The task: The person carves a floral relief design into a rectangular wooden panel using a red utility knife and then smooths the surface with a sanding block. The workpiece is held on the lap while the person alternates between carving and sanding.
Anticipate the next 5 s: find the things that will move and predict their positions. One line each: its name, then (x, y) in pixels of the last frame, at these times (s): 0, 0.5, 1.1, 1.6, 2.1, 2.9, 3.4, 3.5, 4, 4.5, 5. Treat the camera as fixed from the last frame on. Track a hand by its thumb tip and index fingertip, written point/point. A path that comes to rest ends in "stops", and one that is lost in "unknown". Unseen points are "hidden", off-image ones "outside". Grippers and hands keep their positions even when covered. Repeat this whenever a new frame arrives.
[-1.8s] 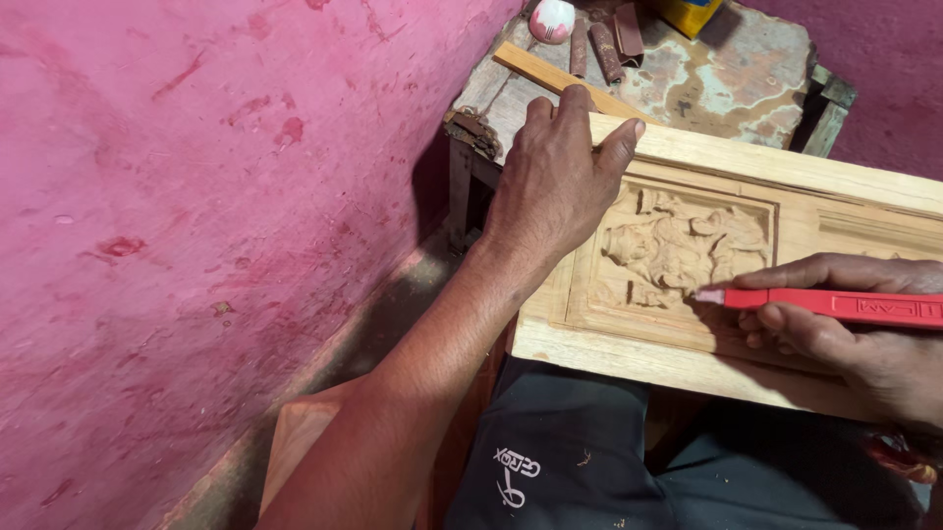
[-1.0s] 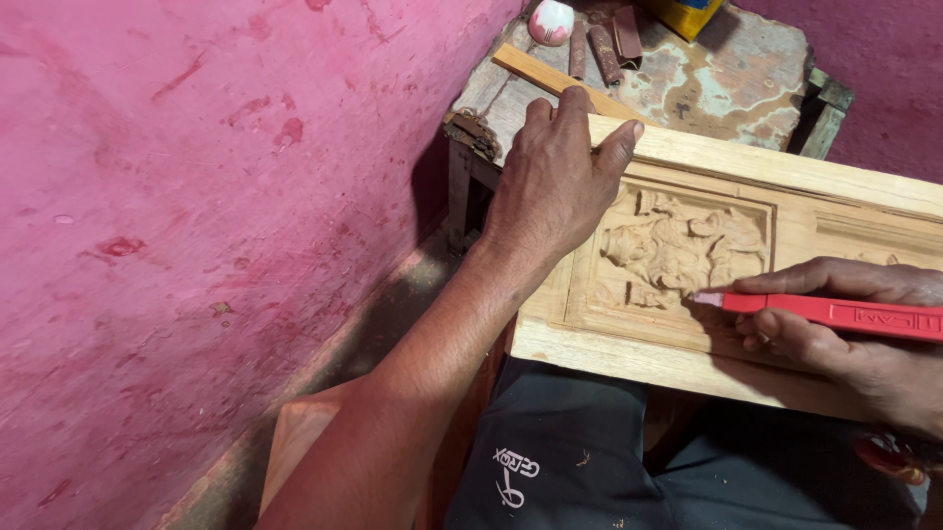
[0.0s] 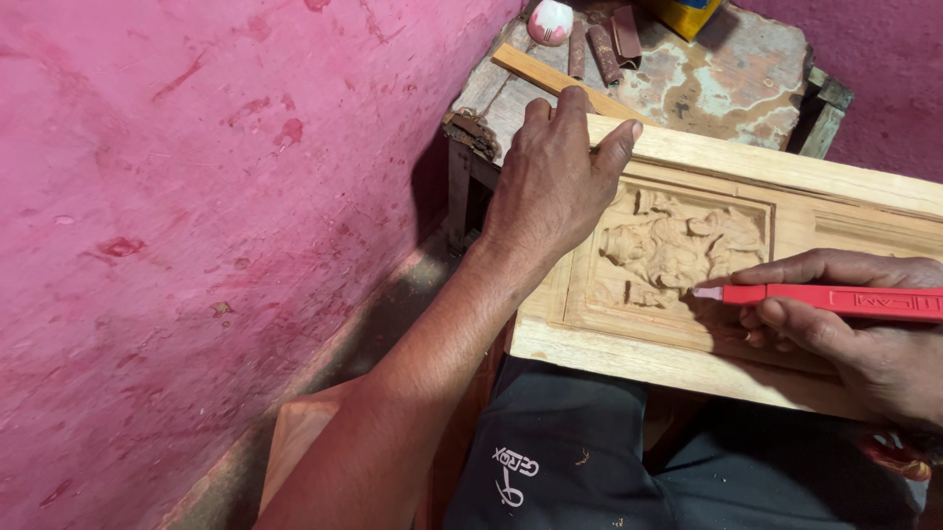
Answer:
red utility knife: (832, 300) (828, 314) (830, 318) (829, 317) (832, 323) (827, 325) stops
left hand: (634, 133)/(575, 106) (633, 135)/(578, 109) (633, 132)/(577, 110) (663, 164)/(599, 102) (686, 217)/(670, 126) (687, 228)/(678, 174) (687, 227)/(678, 183) stops
right hand: (786, 304)/(756, 298) (776, 323)/(766, 304) (768, 325)/(764, 302) (774, 315)/(750, 295) (766, 326)/(750, 298) (757, 331)/(751, 301) (760, 333)/(754, 303) (764, 326)/(748, 298) (765, 337)/(758, 304) (769, 332)/(747, 308) (760, 339)/(748, 306)

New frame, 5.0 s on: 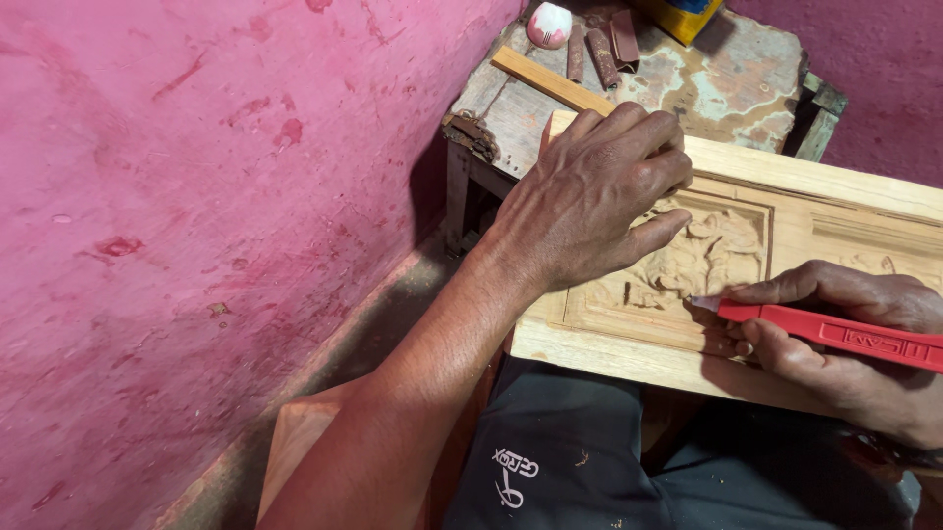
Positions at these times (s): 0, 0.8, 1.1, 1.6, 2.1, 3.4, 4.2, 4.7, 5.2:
red utility knife: (827, 330) (828, 324) (830, 325) (838, 316) (842, 304) (828, 321) (830, 323) (833, 320) (829, 328)
carved wooden panel: (740, 266) (740, 266) (742, 269) (760, 268) (770, 272) (761, 276) stops
left hand: (680, 225)/(672, 187) (681, 224)/(671, 186) (682, 225)/(672, 187) (692, 224)/(684, 177) (699, 218)/(686, 180) (699, 222)/(686, 184) stops
right hand: (756, 337)/(745, 305) (759, 327)/(749, 302) (757, 333)/(769, 308) (786, 314)/(742, 302) (768, 302)/(744, 293) (775, 319)/(749, 291) (773, 323)/(753, 306) (771, 312)/(752, 289) (763, 329)/(746, 304)

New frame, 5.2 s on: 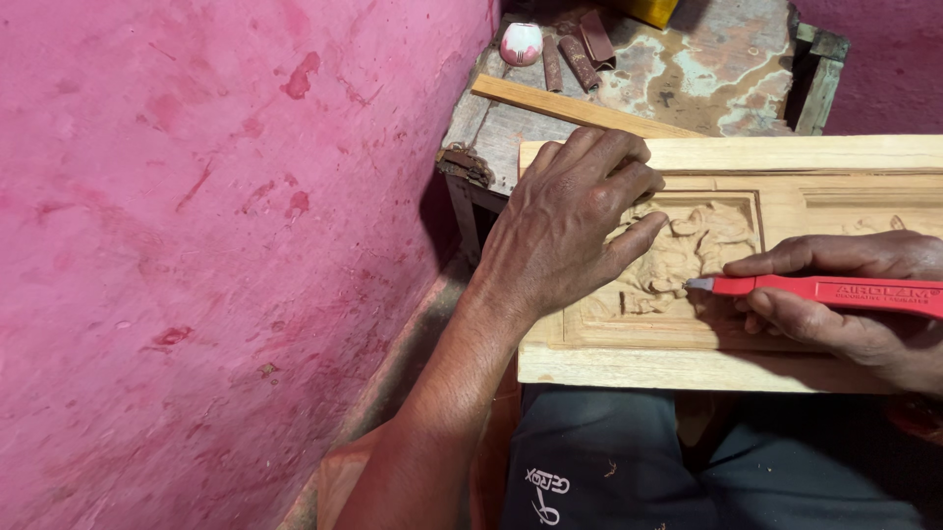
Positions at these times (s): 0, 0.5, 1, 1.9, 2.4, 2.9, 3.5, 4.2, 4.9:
red utility knife: (825, 291) (829, 297) (828, 304) (820, 327) (822, 323) (826, 306) (826, 289) (826, 272) (821, 269)
right hand: (760, 303)/(742, 280) (756, 308)/(749, 286) (764, 308)/(744, 281) (759, 326)/(757, 307) (750, 322)/(755, 313) (760, 306)/(745, 283) (751, 299)/(740, 279) (756, 279)/(730, 270) (758, 271)/(723, 261)

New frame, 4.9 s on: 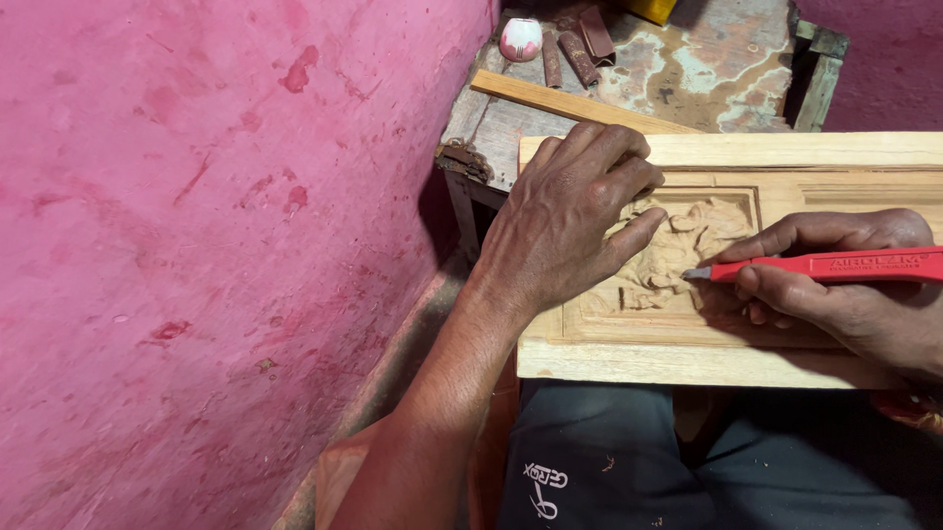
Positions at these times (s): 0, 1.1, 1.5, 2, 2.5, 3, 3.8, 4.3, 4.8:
red utility knife: (824, 268) (828, 275) (829, 277) (828, 283) (832, 285) (832, 295) (831, 300) (828, 287) (828, 292)
right hand: (761, 269)/(725, 260) (757, 277)/(722, 265) (780, 265)/(740, 274) (751, 297)/(745, 278) (757, 289)/(754, 285) (746, 296)/(748, 285) (738, 298)/(757, 280) (739, 287)/(744, 283) (734, 297)/(753, 278)

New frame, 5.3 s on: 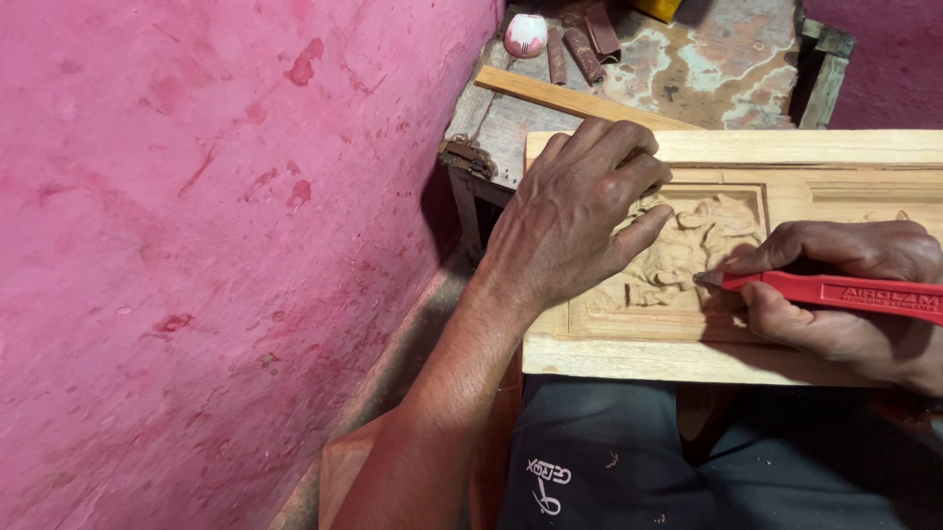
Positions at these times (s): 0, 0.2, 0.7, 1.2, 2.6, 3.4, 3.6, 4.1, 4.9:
right hand: (733, 294)/(755, 280) (746, 292)/(748, 277) (741, 293)/(748, 278) (741, 290)/(751, 270) (745, 293)/(755, 278) (740, 295)/(747, 274) (738, 298)/(749, 269) (743, 299)/(748, 275) (735, 309)/(733, 267)

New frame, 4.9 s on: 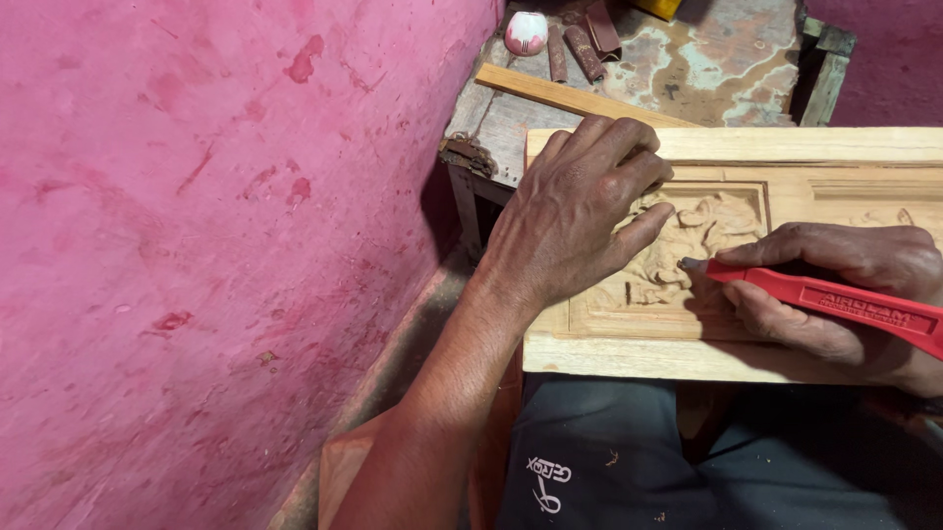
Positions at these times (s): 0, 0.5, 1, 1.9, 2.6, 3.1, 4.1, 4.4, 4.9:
red utility knife: (822, 297) (824, 308) (819, 318) (822, 332) (812, 343) (808, 348) stops
right hand: (735, 308)/(733, 266) (733, 316)/(730, 285) (747, 297)/(731, 269) (789, 267)/(730, 285) (782, 304)/(711, 327) (761, 304)/(707, 316) (733, 307)/(694, 303) (742, 296)/(700, 299) (737, 314)/(699, 300)

